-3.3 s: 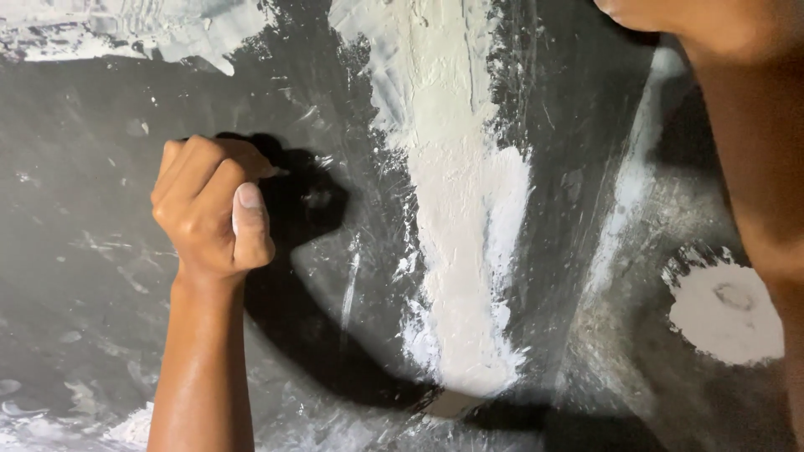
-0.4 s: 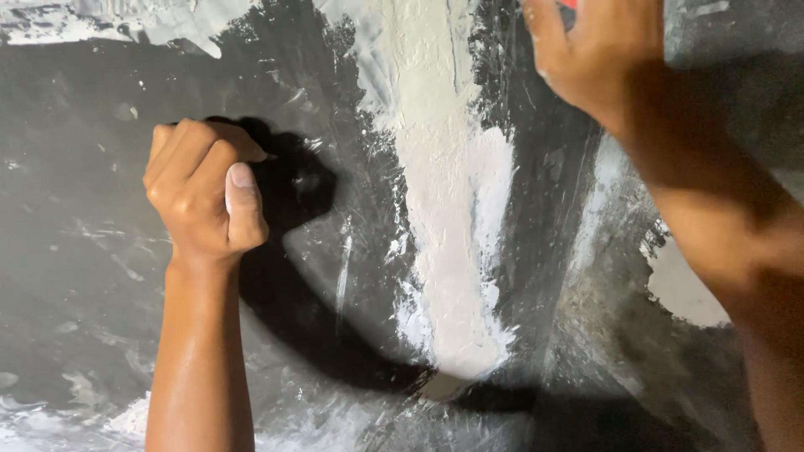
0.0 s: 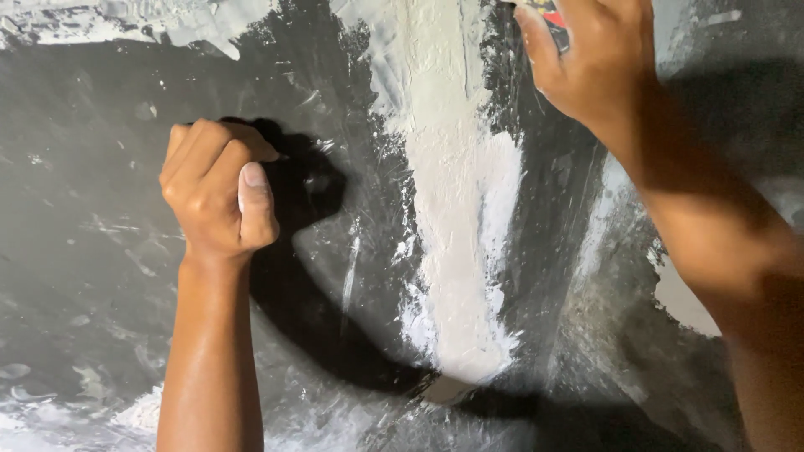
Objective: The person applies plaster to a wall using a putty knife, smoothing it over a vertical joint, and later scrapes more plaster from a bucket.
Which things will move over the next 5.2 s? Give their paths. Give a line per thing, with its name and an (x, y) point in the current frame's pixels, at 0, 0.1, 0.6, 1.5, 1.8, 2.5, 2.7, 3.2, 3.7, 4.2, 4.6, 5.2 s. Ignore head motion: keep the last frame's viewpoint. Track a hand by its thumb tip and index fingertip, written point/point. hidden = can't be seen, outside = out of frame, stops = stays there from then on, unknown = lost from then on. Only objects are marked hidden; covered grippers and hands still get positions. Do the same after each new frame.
putty knife with red and black handle: (543, 10) (543, 13) (570, 95) (418, 121) (400, 106) (374, 63) (372, 59) (366, 57) (350, 65) (287, 103) (288, 146) (461, 70)
left hand: (261, 154)/(267, 163) (262, 157)/(267, 163) (261, 152)/(267, 166) (306, 179)/(310, 174) (368, 195)/(332, 167) (331, 108)/(302, 97) (333, 104)/(297, 96) (318, 105)/(273, 112) (303, 110)/(269, 128) (232, 162)/(200, 171) (254, 213)/(232, 207) (471, 206)/(438, 217)
right hand: (545, 24)/outside (561, 39)/(565, 12) (583, 125)/(567, 119) (412, 155)/(403, 149) (382, 129)/(375, 119) (371, 75)/(345, 95) (365, 71)/(334, 117) (356, 59)/(326, 136) (337, 63)/(317, 141) (278, 112)/(270, 179) (269, 179)/(257, 190) (473, 82)/(452, 108)

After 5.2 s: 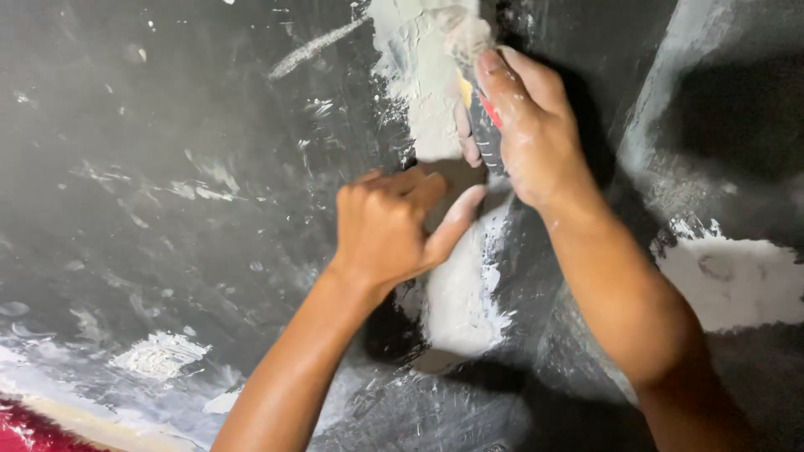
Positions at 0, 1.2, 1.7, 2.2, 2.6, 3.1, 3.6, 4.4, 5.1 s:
putty knife with red and black handle: (467, 38) (545, 17) (562, 17) (546, 18) (527, 20) (497, 130) (542, 83) (588, 30) (572, 73)
left hand: (467, 185)/(433, 194) (311, 173)/(299, 197) (311, 172)/(301, 193) (313, 172)/(301, 196) (312, 173)/(304, 194) (308, 176)/(300, 195) stops
right hand: (478, 52)/(456, 80) (561, 0)/(560, 23) (603, 1)/(617, 15) outside/(581, 0) outside/(516, 21) (506, 140)/(506, 169) (560, 81)/(561, 116) (594, 13)/(602, 33) (591, 66)/(589, 105)

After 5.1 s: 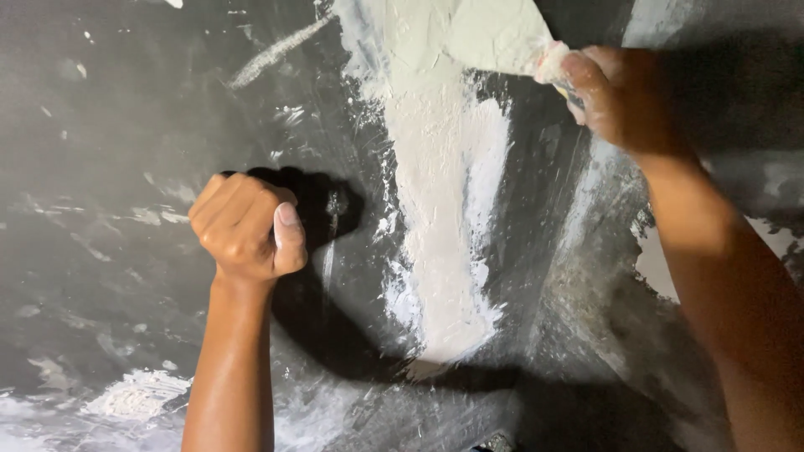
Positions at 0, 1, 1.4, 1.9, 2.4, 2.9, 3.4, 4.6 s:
putty knife with red and black handle: (548, 63) (485, 115) (523, 126) (491, 80) (461, 144) (366, 78) (314, 70) (296, 115)
left hand: (287, 196)/(283, 213) (286, 195)/(283, 207) (292, 192)/(288, 211) (292, 191)/(280, 215) (282, 187)/(282, 208) (330, 178)/(298, 161) (266, 139)/(230, 140) (246, 189)/(198, 176)
right hand: (567, 54)/(566, 94) (494, 138)/(495, 153) (542, 143)/(525, 167) (493, 100)/(510, 137) (469, 171)/(447, 197) (364, 101)/(329, 95) (305, 75)/(270, 107) (288, 127)/(270, 159)

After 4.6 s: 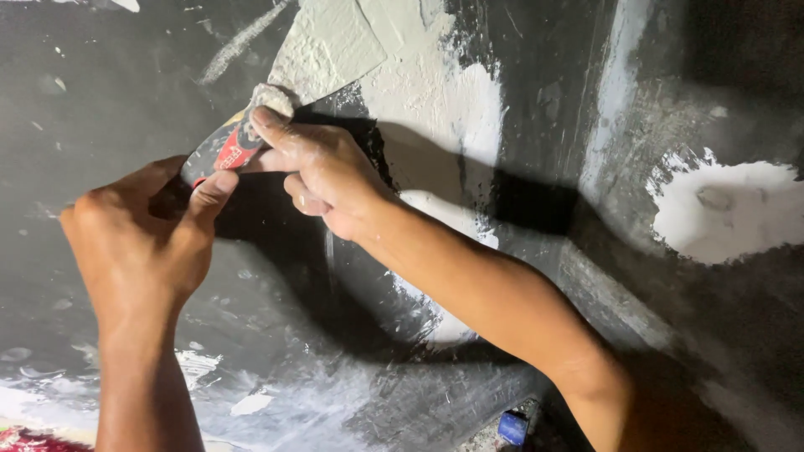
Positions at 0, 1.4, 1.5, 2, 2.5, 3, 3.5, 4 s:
putty knife with red and black handle: (271, 103) (215, 183) (228, 184) (344, 80) (274, 191) (451, 38) (465, 62) (527, 34)
left hand: (228, 181)/(185, 171) (187, 258)/(146, 241) (197, 257)/(164, 237) (316, 158)/(278, 154) (256, 271)/(217, 253) (347, 197)/(338, 200) (283, 191)/(280, 202) (281, 205)/(275, 221)
right hand: (263, 115)/(254, 148) (213, 203)/(216, 230) (217, 203)/(220, 223) (344, 78)/(333, 119) (273, 201)/(261, 226) outside/(447, 45) (461, 62)/(503, 126) (533, 5)/(532, 62)

